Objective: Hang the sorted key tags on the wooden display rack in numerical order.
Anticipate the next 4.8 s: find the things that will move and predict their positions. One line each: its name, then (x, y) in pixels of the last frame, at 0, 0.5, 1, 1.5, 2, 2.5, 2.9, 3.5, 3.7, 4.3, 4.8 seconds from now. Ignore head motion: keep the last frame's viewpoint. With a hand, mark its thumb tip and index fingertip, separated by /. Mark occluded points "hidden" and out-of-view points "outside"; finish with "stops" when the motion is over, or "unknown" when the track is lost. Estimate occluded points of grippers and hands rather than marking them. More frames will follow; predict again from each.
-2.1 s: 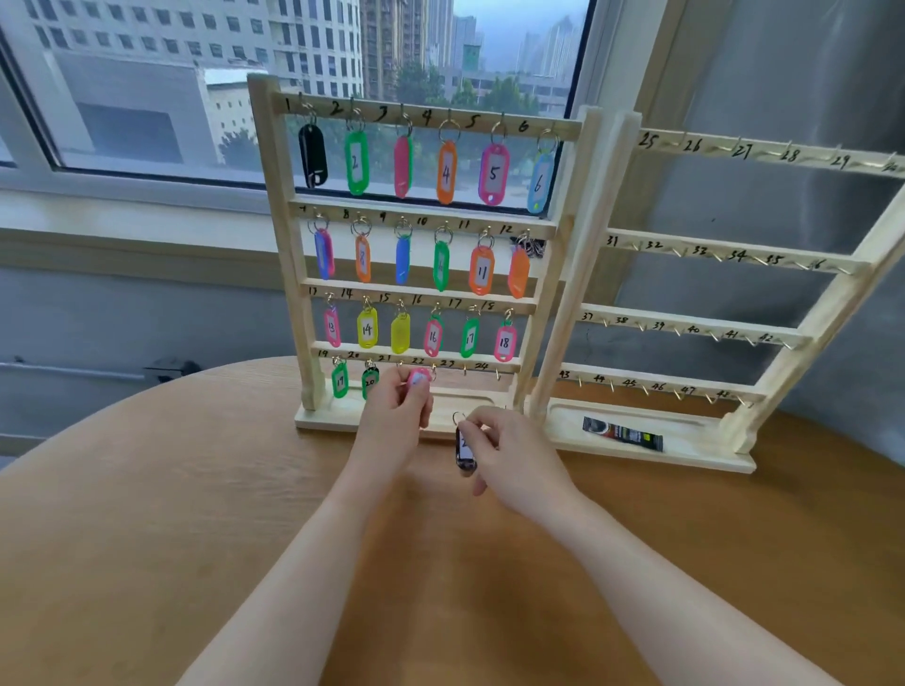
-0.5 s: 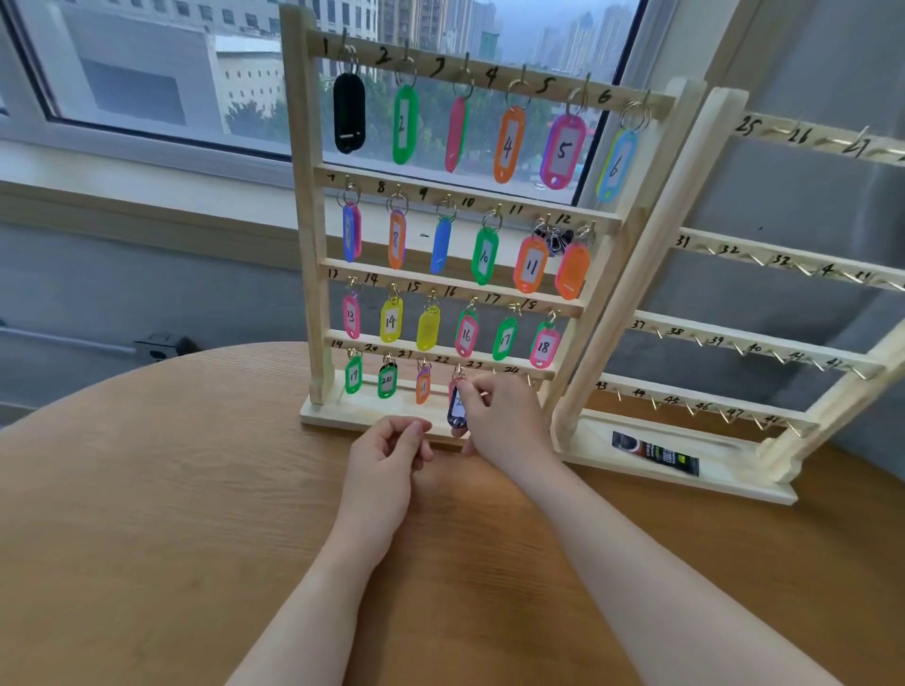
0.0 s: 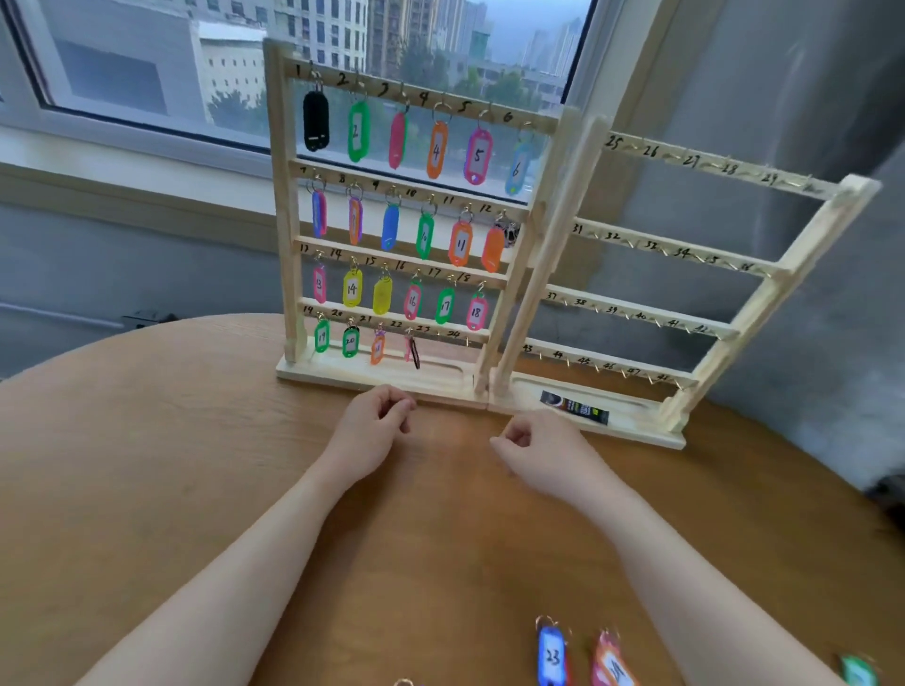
red key tag 23: (566, 659) (566, 659) (538, 624) (527, 579) (486, 528) (446, 450) (438, 358) (438, 365) (435, 371) (440, 360) (440, 360)
blue key tag 23: (550, 656) (550, 656) (555, 616) (565, 578) (536, 538) (506, 486) (485, 437) (467, 377) (458, 364) (441, 354) (437, 359)
left hand: (405, 401)/(413, 412) (523, 585)/(526, 597) (525, 623)/(521, 633) (537, 573)/(538, 600) (483, 506)/(504, 531) (448, 425)/(455, 448) (431, 334)/(442, 347) (428, 340)/(434, 354) (434, 360)/(439, 368) (420, 410)/(426, 410) (420, 409)/(424, 412)
right hand: (494, 437)/(503, 461) (554, 644)/(589, 651) (544, 627)/(571, 650) (563, 584)/(565, 614) (553, 528)/(534, 567) (519, 472)/(517, 509) (488, 416)/(478, 418) (473, 355)/(461, 360) (466, 343)/(454, 348) (452, 341)/(433, 356) (448, 348)/(434, 360)

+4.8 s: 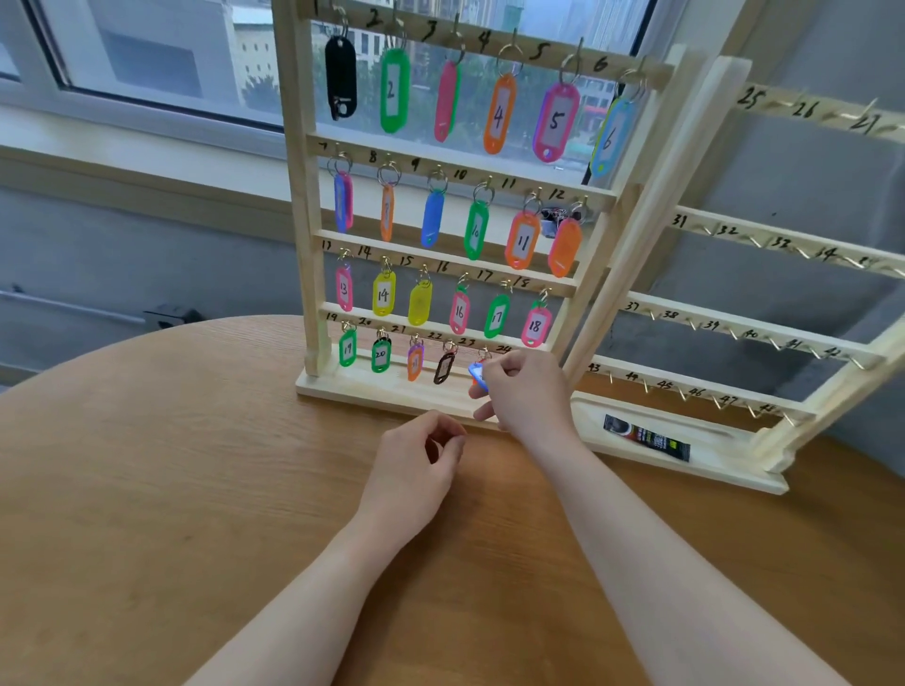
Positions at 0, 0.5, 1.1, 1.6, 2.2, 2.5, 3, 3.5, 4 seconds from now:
left hand: (461, 438)/(466, 442) (471, 459)/(480, 462) (631, 674)/outside outside outside outside outside outside outside
right hand: (495, 364)/(478, 379) (534, 428)/(530, 453) (762, 671)/outside outside outside outside outside outside outside

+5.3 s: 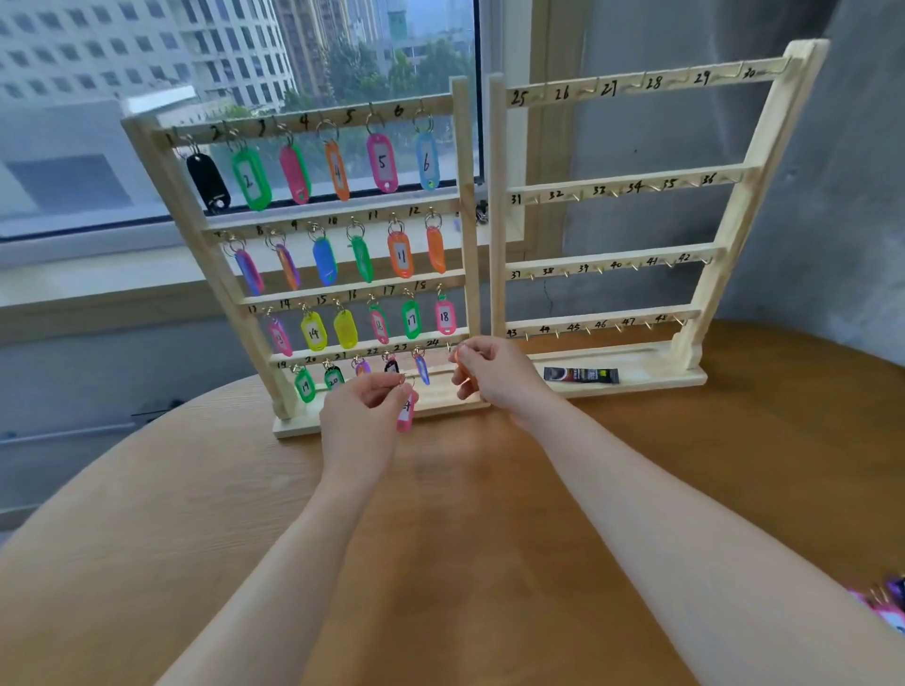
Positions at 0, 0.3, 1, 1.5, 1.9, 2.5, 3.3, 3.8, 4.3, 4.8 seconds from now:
pink key tag 24: (406, 412) (424, 397) (444, 367) (449, 380) (454, 370) stops
orange key tag 25: hidden hidden hidden hidden (801, 653) (811, 659) (735, 596) (655, 420) (599, 192) (543, 155)
pink key tag 25: hidden hidden hidden hidden (829, 655) (848, 655) (793, 621) (763, 426) (690, 143) (633, 103)
left hand: (403, 385)/(404, 381) (422, 374)/(431, 370) (439, 348)/(443, 343) (444, 379)/(450, 386) (549, 436)/(557, 433) (823, 637)/(755, 628) (730, 588)/(733, 583) (636, 422)/(662, 431) (581, 130)/(587, 174) (534, 90)/(545, 123)
right hand: (466, 347)/(451, 365) (457, 352)/(446, 370) (460, 357)/(478, 387) (537, 379)/(555, 406) (714, 455)/(728, 495) (851, 652)/(857, 671) (772, 605)/(816, 646) (740, 405)/(716, 408) (686, 120)/(656, 165) (620, 61)/(600, 92)

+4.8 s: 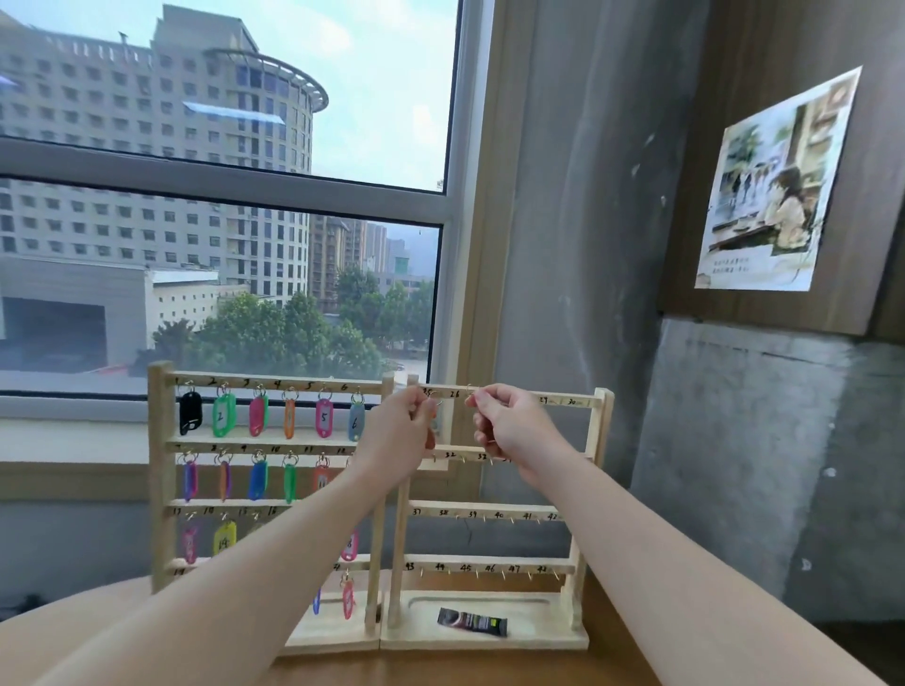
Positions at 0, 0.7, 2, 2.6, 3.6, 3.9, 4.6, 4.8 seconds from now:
orange key tag 25: (428, 437) (431, 419) hidden (447, 425) hidden hidden hidden hidden
pink key tag 25: (481, 420) (455, 415) (438, 423) stops
pink key tag 26: outside outside outside outside outside (473, 619) (435, 428) (436, 418)
purple key tag 26: outside outside outside outside outside (521, 658) (499, 430) (498, 421)
left hand: (428, 397)/(435, 415) (431, 409)/(437, 433) outside outside outside (461, 584)/(460, 601) (429, 401)/(433, 418) (438, 394)/(445, 411)
right hand: (478, 392)/(465, 407) (457, 390)/(446, 407) outside outside outside (515, 645)/outside (484, 416)/(479, 444) (483, 407)/(477, 433)

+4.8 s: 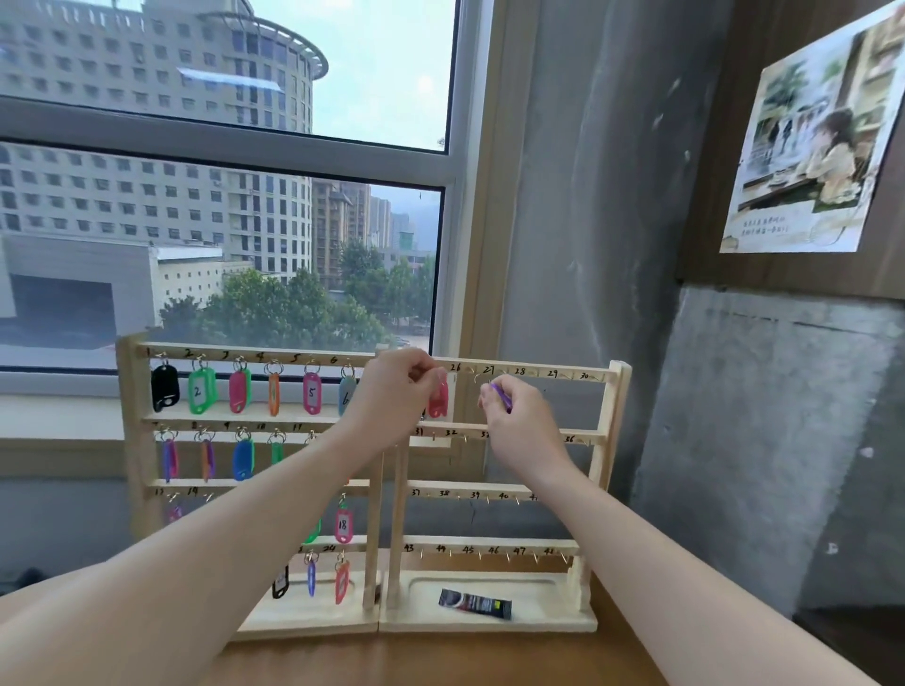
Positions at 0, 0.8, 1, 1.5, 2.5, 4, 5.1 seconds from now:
pink key tag 26: (434, 395) (469, 388) (473, 393) stops
purple key tag 26: (503, 397) (489, 395) (491, 398) (469, 400) (469, 400) (469, 400) hidden
pink key tag 27: hidden hidden hidden hidden outside outside (490, 432)
left hand: (437, 368)/(444, 387) (472, 348)/(476, 368) (469, 350)/(474, 372) (461, 396)/(459, 428) outside outside (483, 403)/(493, 433)
right hand: (486, 383)/(480, 411) (474, 382)/(464, 408) (477, 385)/(467, 412) (505, 429)/(503, 475) outside outside (518, 371)/(513, 392)

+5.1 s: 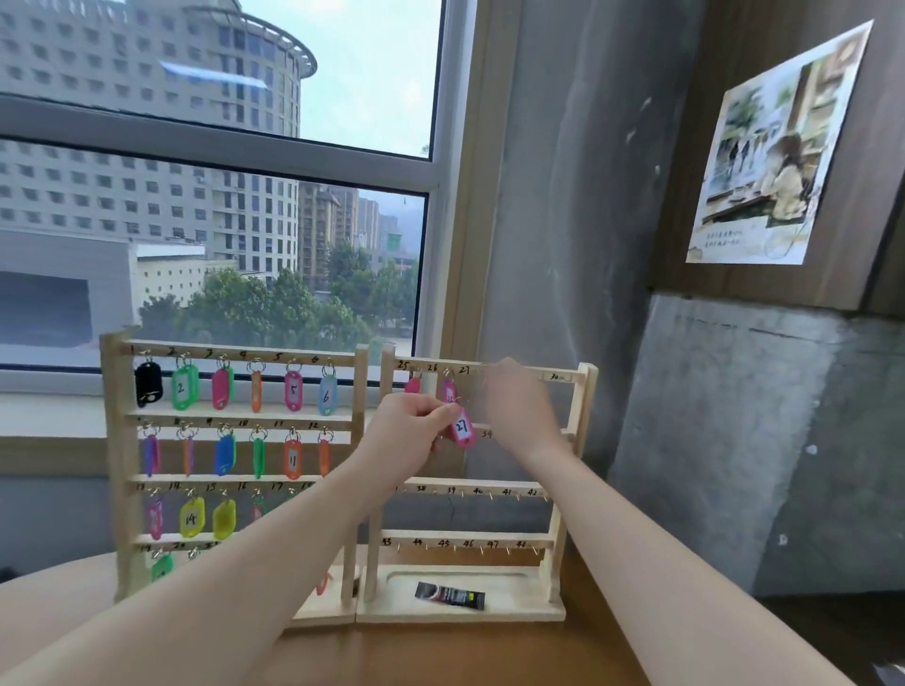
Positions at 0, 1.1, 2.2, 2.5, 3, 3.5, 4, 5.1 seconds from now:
pink key tag 27: (461, 427) (479, 398) (475, 402) (475, 402) (475, 402) (475, 402) (475, 402) hidden
black key tag 28: outside outside outside outside outside outside hidden (504, 384)
purple key tag 28: outside outside outside outside outside outside (581, 553) (512, 404)
left hand: (455, 399)/(464, 428) (466, 367)/(470, 393) outside outside outside (589, 682)/outside (545, 542)/(552, 572) (499, 366)/(510, 390)
right hand: (490, 370)/(484, 390) (480, 386)/(473, 417) outside outside outside outside (580, 532)/(563, 557) (515, 382)/(497, 397)

